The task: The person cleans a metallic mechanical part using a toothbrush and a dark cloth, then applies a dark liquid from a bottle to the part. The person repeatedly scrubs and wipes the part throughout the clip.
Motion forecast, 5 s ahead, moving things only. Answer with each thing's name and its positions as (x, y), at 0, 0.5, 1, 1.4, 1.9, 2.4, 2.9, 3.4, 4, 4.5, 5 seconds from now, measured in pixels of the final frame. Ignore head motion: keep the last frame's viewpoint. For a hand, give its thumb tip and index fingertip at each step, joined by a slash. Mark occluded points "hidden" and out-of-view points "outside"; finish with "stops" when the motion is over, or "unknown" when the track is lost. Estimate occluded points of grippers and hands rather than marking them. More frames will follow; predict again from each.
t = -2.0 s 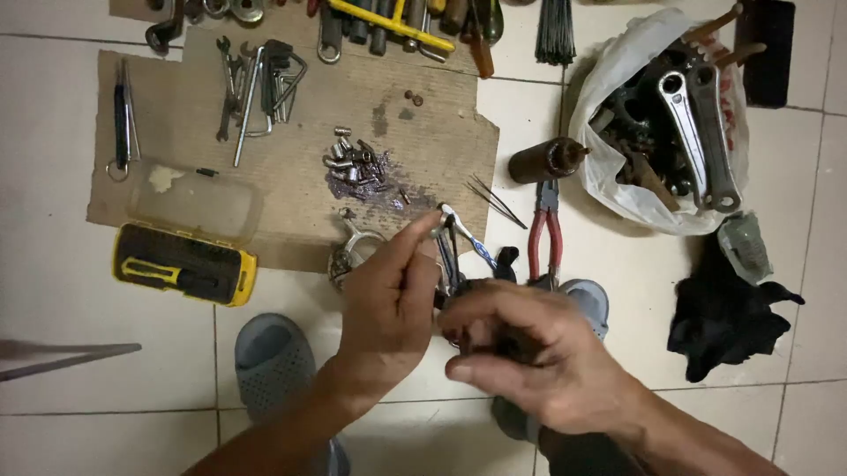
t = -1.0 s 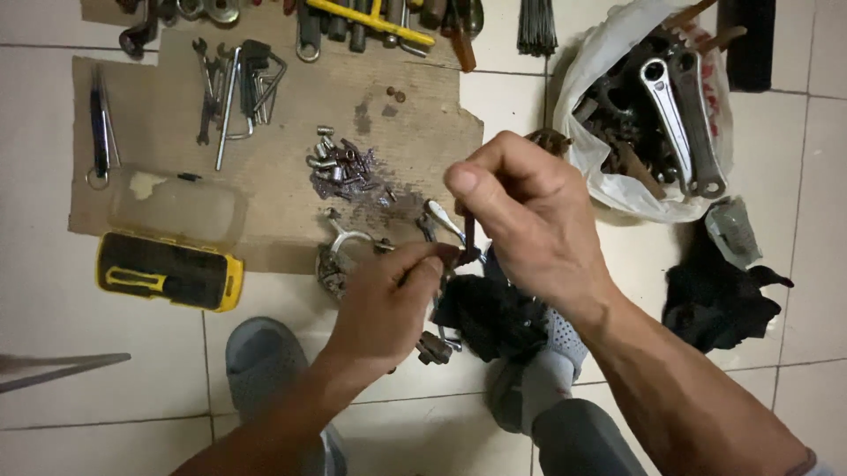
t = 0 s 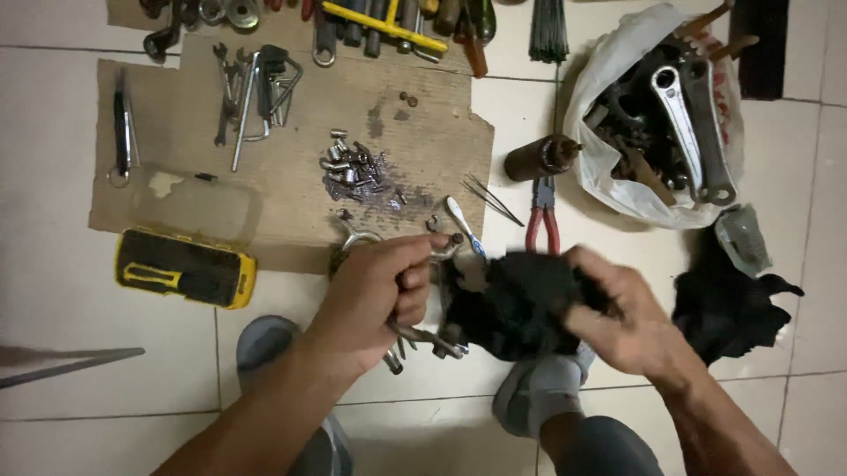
curved silver brake arm: (410, 315) (446, 325) (435, 325) (415, 314) (402, 308) (405, 310) (413, 311) (423, 283) (440, 256) (436, 276) (448, 280)
small dark open-end wrench: hidden hidden hidden hidden hidden hidden hidden hidden (515, 252) (503, 245) (495, 263)
black cleaning cloth: (519, 304) (505, 278) (514, 295) (469, 340) stops
white and blue toothbrush: (467, 231) (467, 231) (467, 231) (475, 242) (483, 226) (501, 224) (486, 247) (479, 230) (475, 237) stops
left hand: (423, 246)/(448, 242) (470, 265)/(494, 251) (444, 260)/(469, 250) (429, 250)/(457, 241) (413, 247)/(435, 240) (410, 244)/(437, 232) (417, 241)/(437, 226) (426, 242)/(443, 221) (448, 267)/(448, 217) (442, 267)/(448, 218) (448, 278)/(469, 231)
right hand: (566, 312)/(553, 289) (522, 220)/(505, 218) (539, 246)/(559, 262) (483, 284)/(493, 264) (488, 260)/(489, 244) (526, 256)/(522, 240) (522, 261)/(511, 246) (486, 259)/(488, 241) (539, 248)/(538, 263) (530, 272)/(530, 252) (509, 277)/(500, 265)

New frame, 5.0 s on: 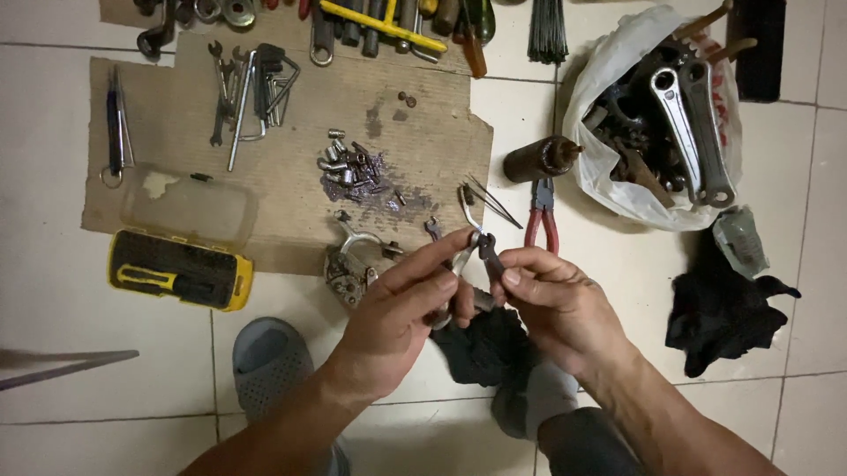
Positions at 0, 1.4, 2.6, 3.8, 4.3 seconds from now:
curved silver brake arm: (447, 282) (420, 322) (425, 304) (477, 307) (446, 296)
small dark open-end wrench: (494, 264) (486, 265) (514, 288) (522, 250) (496, 256)
left hand: (447, 280)/(468, 232) (425, 264)/(454, 254) (414, 232)/(438, 217) (476, 336)/(473, 338) (461, 325)/(458, 320)
right hand: (508, 279)/(499, 267) (505, 277)/(493, 276) (465, 333)/(451, 297) (484, 286)/(468, 270) (465, 268)/(457, 281)

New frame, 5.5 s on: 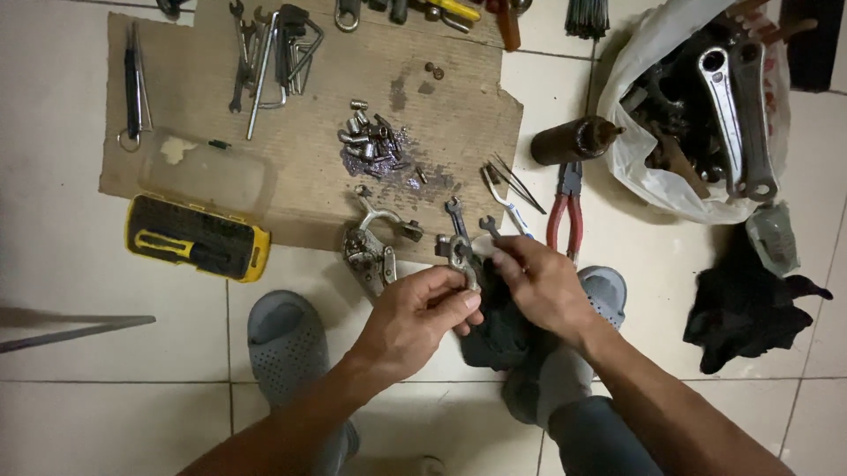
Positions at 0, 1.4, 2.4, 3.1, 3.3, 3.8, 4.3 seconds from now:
curved silver brake arm: (466, 266) (434, 270) (407, 276) (380, 261) (368, 249) (365, 238) (357, 233)
left hand: (477, 296)/(476, 292) (429, 265)/(429, 250) (387, 294)/(389, 277) (346, 278)/(353, 271) (327, 266)/(328, 258) (344, 252)/(344, 244) (329, 244)/(341, 247)
right hand: (496, 255)/(493, 245) (484, 281)/(480, 243) (428, 292)/(418, 272) (408, 255)/(405, 251) (407, 238)/(405, 236) (383, 231)/(381, 228) (383, 226)/(379, 220)

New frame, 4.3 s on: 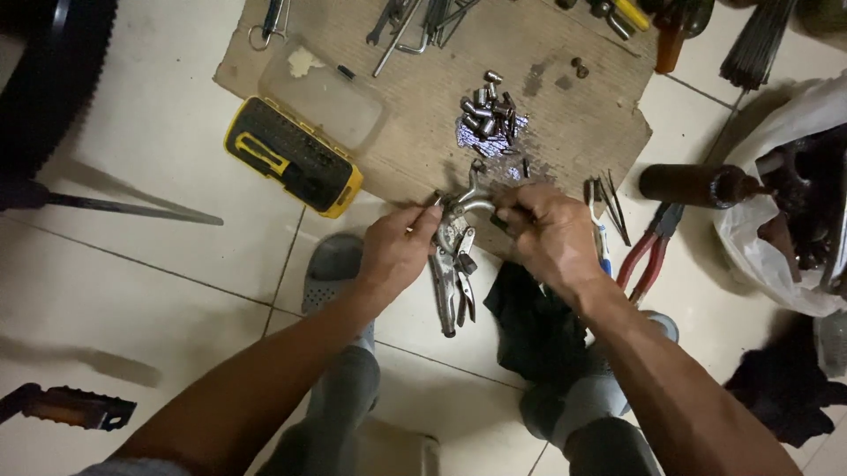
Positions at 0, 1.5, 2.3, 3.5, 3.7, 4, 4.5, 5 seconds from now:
left hand: (435, 208)/(437, 214) (432, 220)/(438, 215) (432, 227)/(439, 217) (449, 227)/(437, 214) (459, 222)/(450, 193) (458, 218)/(451, 198) (464, 213)/(460, 192) (462, 214)/(457, 193)

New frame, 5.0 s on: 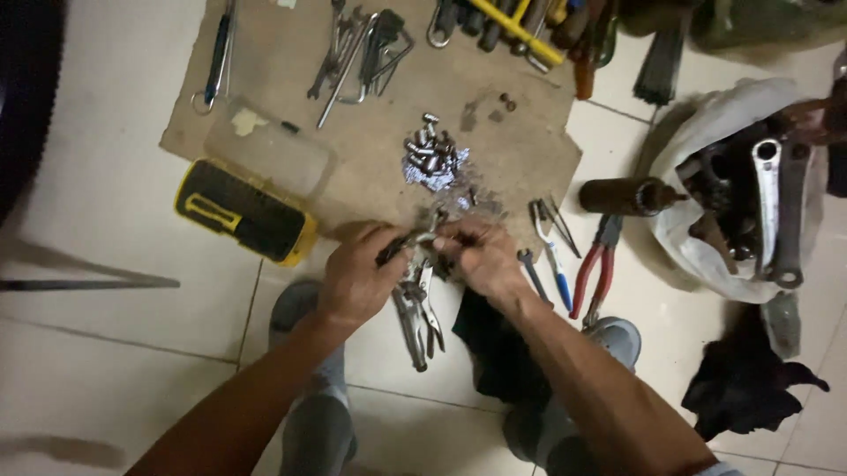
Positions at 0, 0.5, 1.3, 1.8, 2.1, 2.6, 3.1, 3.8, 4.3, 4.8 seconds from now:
curved silver brake arm: (421, 239) (422, 240) (420, 237) (423, 234) (427, 236) (434, 240) (434, 240) (422, 238) (400, 244) (425, 238)
small brownish washer: (511, 106) (511, 106) (512, 99) (518, 161) (535, 252) (510, 298) (493, 309) (439, 267) (409, 249) (421, 255)
left hand: (411, 248)/(406, 228) (405, 249)/(402, 226) (390, 268)/(385, 238) (398, 231)/(393, 229) (518, 237)/(522, 236) (511, 295)/(509, 297) (490, 303)/(496, 314) (400, 261)/(386, 239) (402, 264)/(396, 231) (412, 246)/(414, 244)
right hand: (434, 237)/(437, 229) (504, 185)/(510, 185) (511, 100)/(511, 100) (514, 152)/(511, 152) (546, 248)/(538, 250) (525, 297)/(511, 308) (502, 319)/(498, 306) (444, 270)/(444, 259) (412, 252)/(408, 239) (424, 257)/(421, 249)

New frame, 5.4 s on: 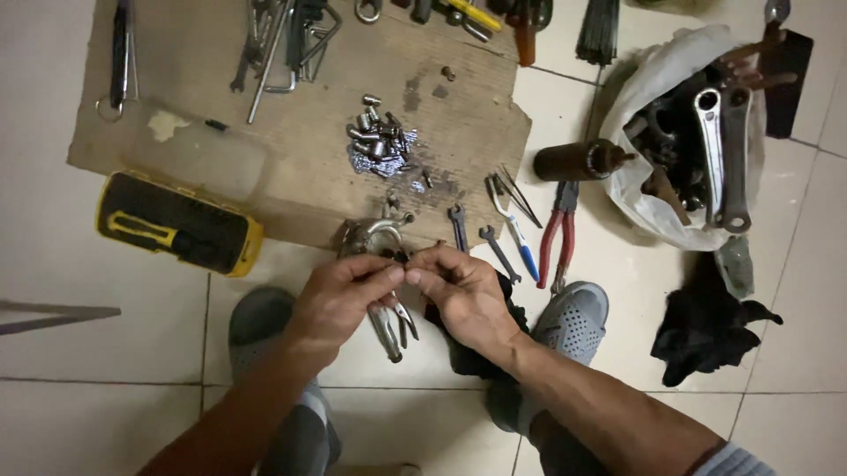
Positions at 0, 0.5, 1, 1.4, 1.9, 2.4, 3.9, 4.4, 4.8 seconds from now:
thin dark tweezers: (520, 197) (520, 197) (526, 195) (509, 257) (528, 262) (518, 253) (545, 265) (511, 257) (550, 243)
small brownish washer: (404, 268) (445, 276) (462, 247) (479, 239) (482, 243) (494, 260) (500, 262) (507, 265) (502, 253)
left hand: (400, 265)/(400, 270) (439, 272)/(439, 282) (461, 241)/(462, 250) (473, 235)/(479, 234) (480, 237)/(483, 244) (492, 251)/(493, 263) (494, 261)/(496, 259) (501, 264)/(502, 270) (492, 253)/(497, 253)
right hand: (409, 270)/(407, 269) (509, 234)/(513, 224) (528, 208)/(537, 206) (513, 281)/(515, 255) (524, 271)/(525, 255) (505, 266)/(505, 255) (556, 258)/(544, 252) (531, 268)/(516, 266) (566, 238)/(543, 241)

